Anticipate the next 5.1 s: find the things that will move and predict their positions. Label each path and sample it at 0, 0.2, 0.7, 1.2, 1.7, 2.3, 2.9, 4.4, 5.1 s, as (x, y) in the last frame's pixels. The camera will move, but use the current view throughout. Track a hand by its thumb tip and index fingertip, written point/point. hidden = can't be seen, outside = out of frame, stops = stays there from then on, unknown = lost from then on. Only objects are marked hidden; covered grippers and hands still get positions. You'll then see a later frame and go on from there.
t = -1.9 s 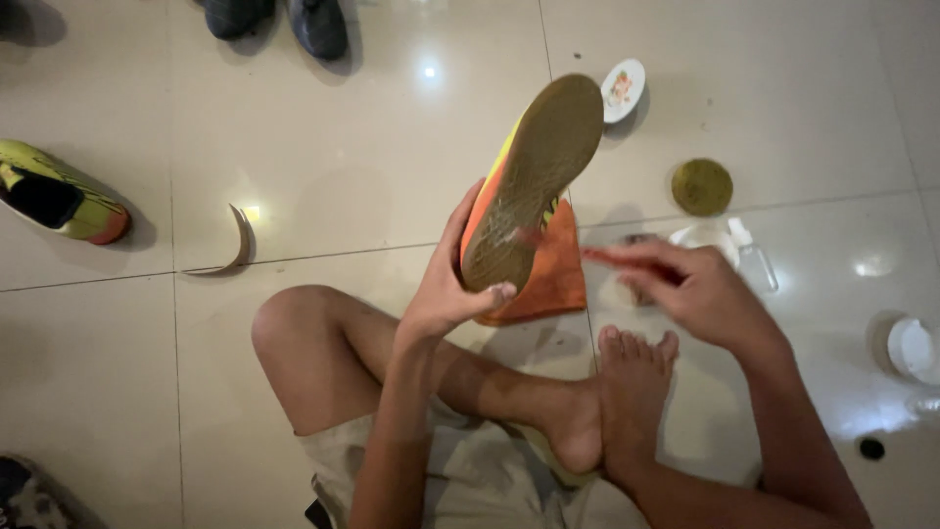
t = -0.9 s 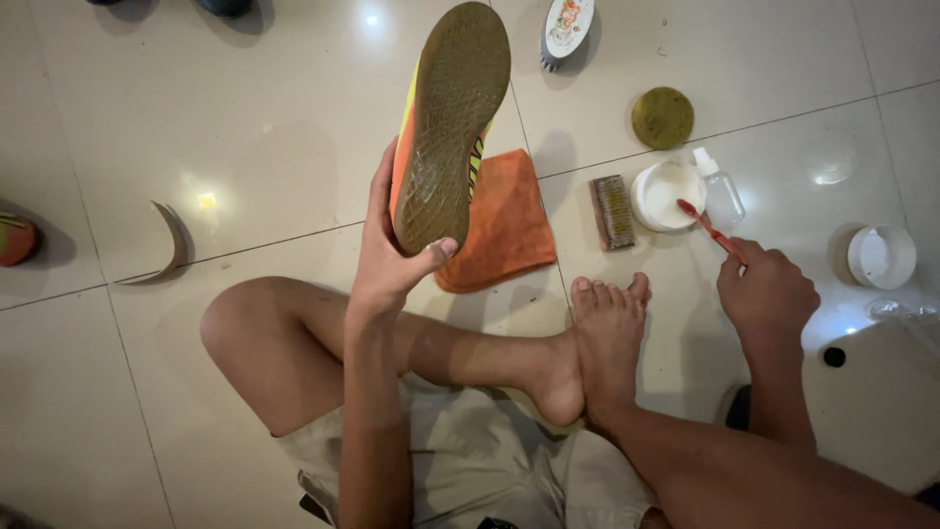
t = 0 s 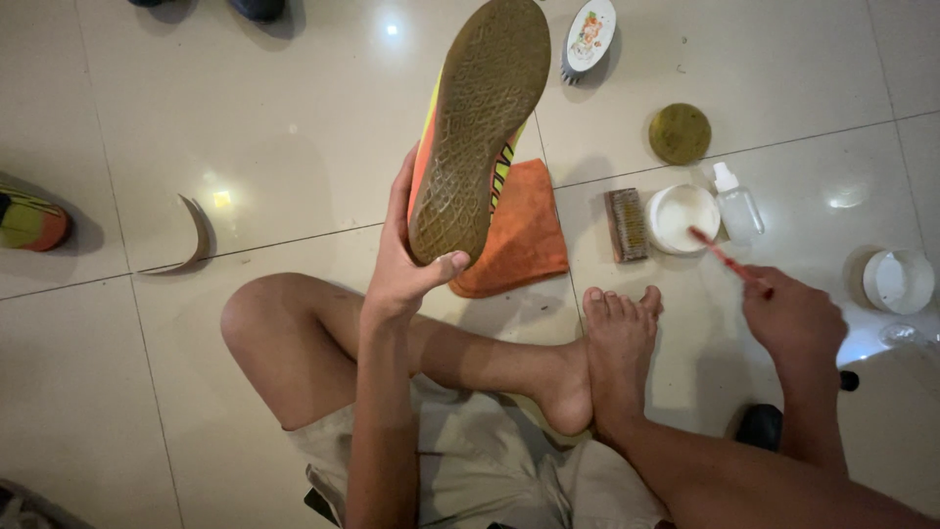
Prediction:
yellow and orange soccer shoe: (474, 132) (472, 132) (460, 132) (456, 137) (450, 134) (449, 131) (448, 135) (502, 146) (522, 162)
red toothbrush: (728, 260) (727, 259) (727, 269) (725, 276) (720, 278) (737, 268) (718, 274) (585, 193) (599, 204)
left hand: (465, 257)/(408, 147) (462, 254)/(418, 146) (457, 253)/(408, 151) (457, 256)/(410, 151) (452, 252)/(404, 146) (451, 252)/(402, 149) (450, 253)/(401, 147) (491, 275)/(449, 156) (507, 292)/(468, 166)
right hand: (746, 289)/(732, 275) (757, 289)/(743, 270) (752, 295)/(742, 283) (749, 299)/(741, 286) (743, 304)/(736, 290) (757, 295)/(754, 286) (727, 307)/(726, 295) (632, 238)/(615, 196) (640, 237)/(626, 204)

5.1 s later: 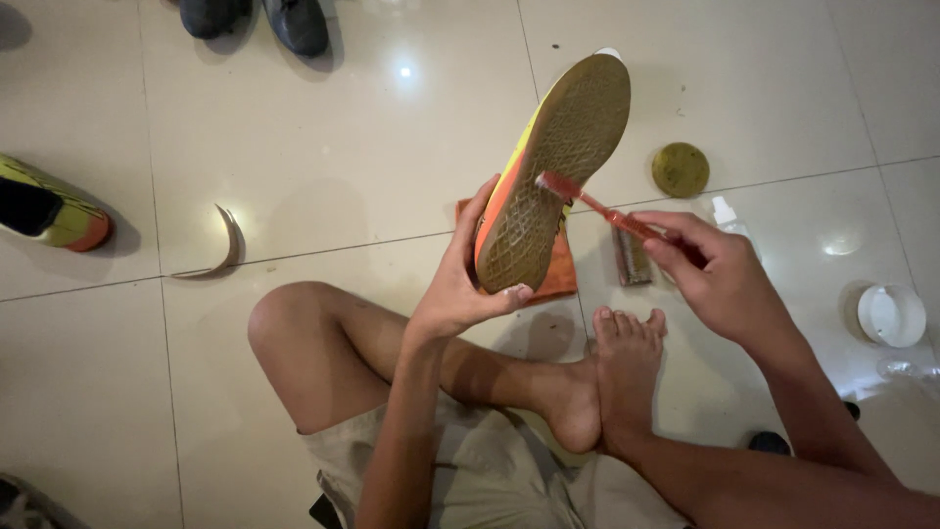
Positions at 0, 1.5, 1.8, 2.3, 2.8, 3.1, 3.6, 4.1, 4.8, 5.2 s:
yellow and orange soccer shoe: (548, 172) (533, 173) (528, 177) (526, 177) (527, 180) (516, 191) stops
red toothbrush: (613, 217) (592, 218) (574, 272) (581, 256) (591, 232) (570, 273) (569, 264) (581, 232) (552, 278) (550, 282)
left hand: (532, 287)/(498, 176) (515, 288)/(485, 177) (509, 281)/(477, 172) (499, 287)/(467, 182) (501, 292)/(474, 190) (492, 295)/(457, 192) (499, 291)/(463, 192) stops
right hand: (650, 247)/(637, 218) (612, 245)/(609, 216) (600, 291)/(586, 268) (604, 281)/(596, 259) (612, 255)/(609, 233) (593, 287)/(583, 264) (588, 291)/(579, 270) (594, 254)/(587, 231) (568, 291)/(557, 275) (565, 296)/(551, 279)

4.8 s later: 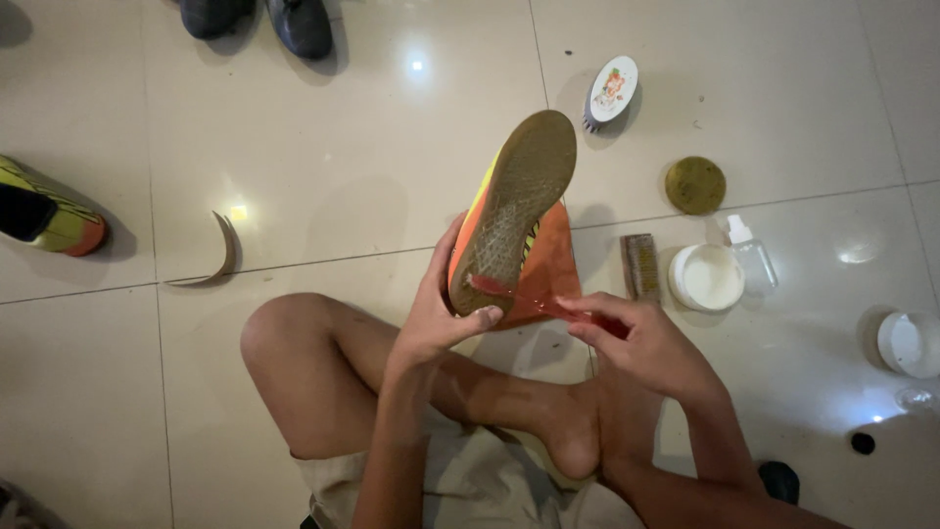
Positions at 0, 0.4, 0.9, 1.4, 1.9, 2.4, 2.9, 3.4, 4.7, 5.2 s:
yellow and orange soccer shoe: (510, 215) (515, 216) (515, 219) (521, 223) (526, 225) (514, 222) (513, 231) (508, 228) (466, 201) (449, 210)
red toothbrush: (548, 306) (545, 311) (545, 302) (565, 285) (573, 275) (575, 261) (571, 268) (551, 279) (511, 269) (502, 302)
left hand: (499, 311)/(460, 211) (492, 314)/(461, 215) (493, 317)/(466, 216) (500, 321)/(472, 218) (507, 322)/(479, 217) (498, 317)/(466, 211) (497, 330)/(465, 218) (482, 338)/(454, 219) (373, 225)/(418, 206) (358, 232)/(404, 216)
right hand: (564, 321)/(553, 303) (561, 327)/(547, 308) (564, 321)/(550, 293) (580, 314)/(565, 288) (589, 301)/(578, 280) (598, 288)/(596, 265) (591, 290)/(585, 269) (566, 302)/(564, 278) (538, 287)/(524, 276) (527, 318)/(514, 308)

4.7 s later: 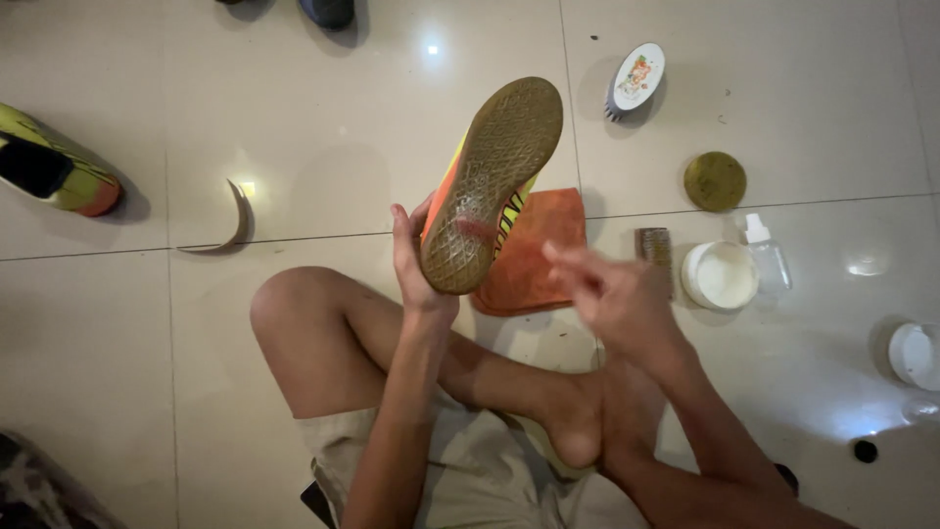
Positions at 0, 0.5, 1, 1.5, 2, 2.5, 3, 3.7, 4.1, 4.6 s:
yellow and orange soccer shoe: (489, 185) (471, 193) (464, 187) (480, 186) (479, 179) (467, 186) (485, 192) (494, 194) stops
red toothbrush: (532, 256) (521, 289) (510, 300) (537, 258) (530, 259) (512, 283) (512, 277) (517, 283) (509, 298) (513, 283)
left hand: (394, 204)/(440, 187) (378, 210)/(424, 197) (371, 211)/(418, 198) (386, 209)/(431, 196) (388, 197)/(432, 182) (382, 198)/(422, 185) (401, 195)/(442, 187) (409, 205)/(448, 208) stops
right hand: (559, 275)/(545, 263) (546, 306)/(533, 295) (539, 320)/(531, 309) (568, 278)/(555, 265) (551, 283)/(546, 273) (540, 308)/(532, 293) (532, 302)/(529, 290) (541, 296)/(533, 287) (533, 309)/(530, 301) (539, 297)/(533, 287)

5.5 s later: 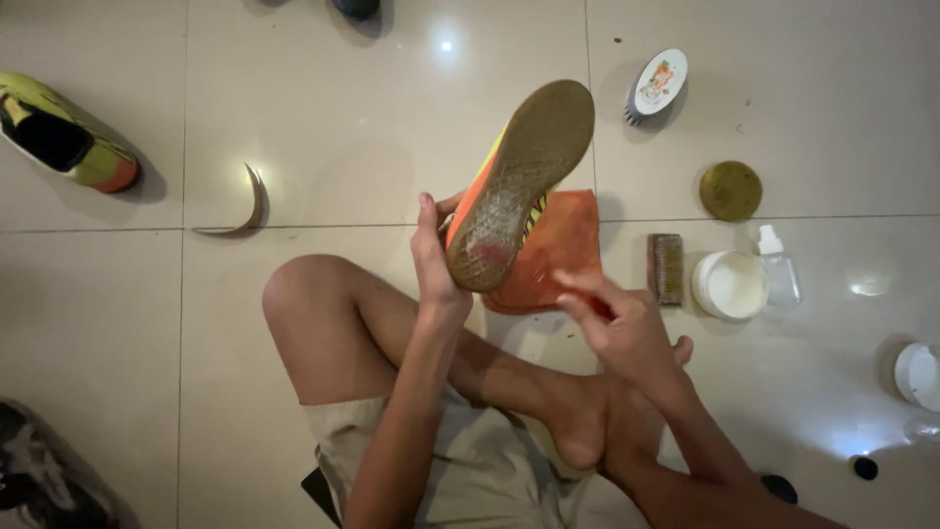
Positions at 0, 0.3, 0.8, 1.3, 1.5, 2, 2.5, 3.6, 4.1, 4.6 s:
red toothbrush: (545, 282) (528, 321) (552, 292) (540, 299) (539, 289) (535, 288) (537, 294) (540, 305) stops
left hand: (425, 191)/(470, 189) (431, 197)/(477, 194) (432, 201)/(477, 194) (422, 202)/(467, 196) (438, 203)/(485, 202) (446, 204)/(486, 204) (442, 207)/(478, 207) (434, 203)/(471, 206) (449, 196)/(478, 198) (432, 191)/(462, 193)
right hand: (553, 298)/(551, 281) (549, 328)/(538, 311) (579, 303)/(560, 285) (571, 313)/(557, 308) (561, 303)/(553, 291) (561, 307)/(549, 292) (562, 315)/(553, 303) (564, 321)/(558, 314) stops

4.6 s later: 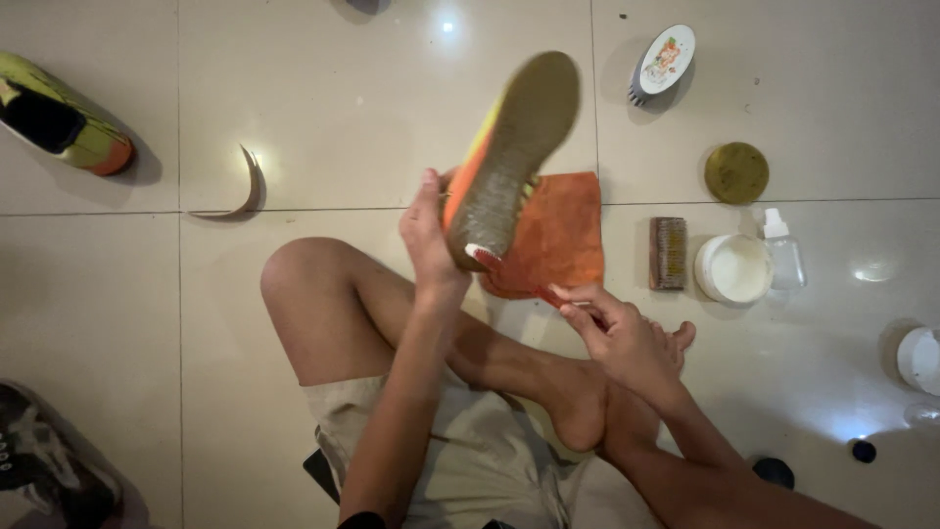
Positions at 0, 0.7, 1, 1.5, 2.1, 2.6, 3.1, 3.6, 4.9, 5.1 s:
yellow and orange soccer shoe: (508, 162) (516, 165) (509, 163) (520, 172) (518, 175) (516, 181) (509, 180) (513, 181) (525, 186) (528, 187)
red toothbrush: (539, 288) (539, 284) (542, 284) (568, 248) (543, 274) (557, 261) (547, 255) (560, 248) (563, 252) (560, 259)
left hand: (432, 169)/(463, 171) (438, 173)/(469, 175) (426, 172)/(459, 173) (429, 174)/(472, 172) (426, 177)/(466, 175) (426, 184)/(467, 181) (420, 182)/(462, 179) (422, 182)/(463, 179) (435, 181)/(480, 180) (438, 182)/(480, 182)
right hand: (564, 304)/(558, 294) (557, 296)/(546, 282) (572, 302)/(562, 289) (596, 265)/(582, 251) (569, 287)/(556, 279) (576, 281)/(566, 258) (563, 281)/(561, 256) (580, 271)/(569, 249) (572, 270)/(567, 245) (567, 280)/(562, 263)

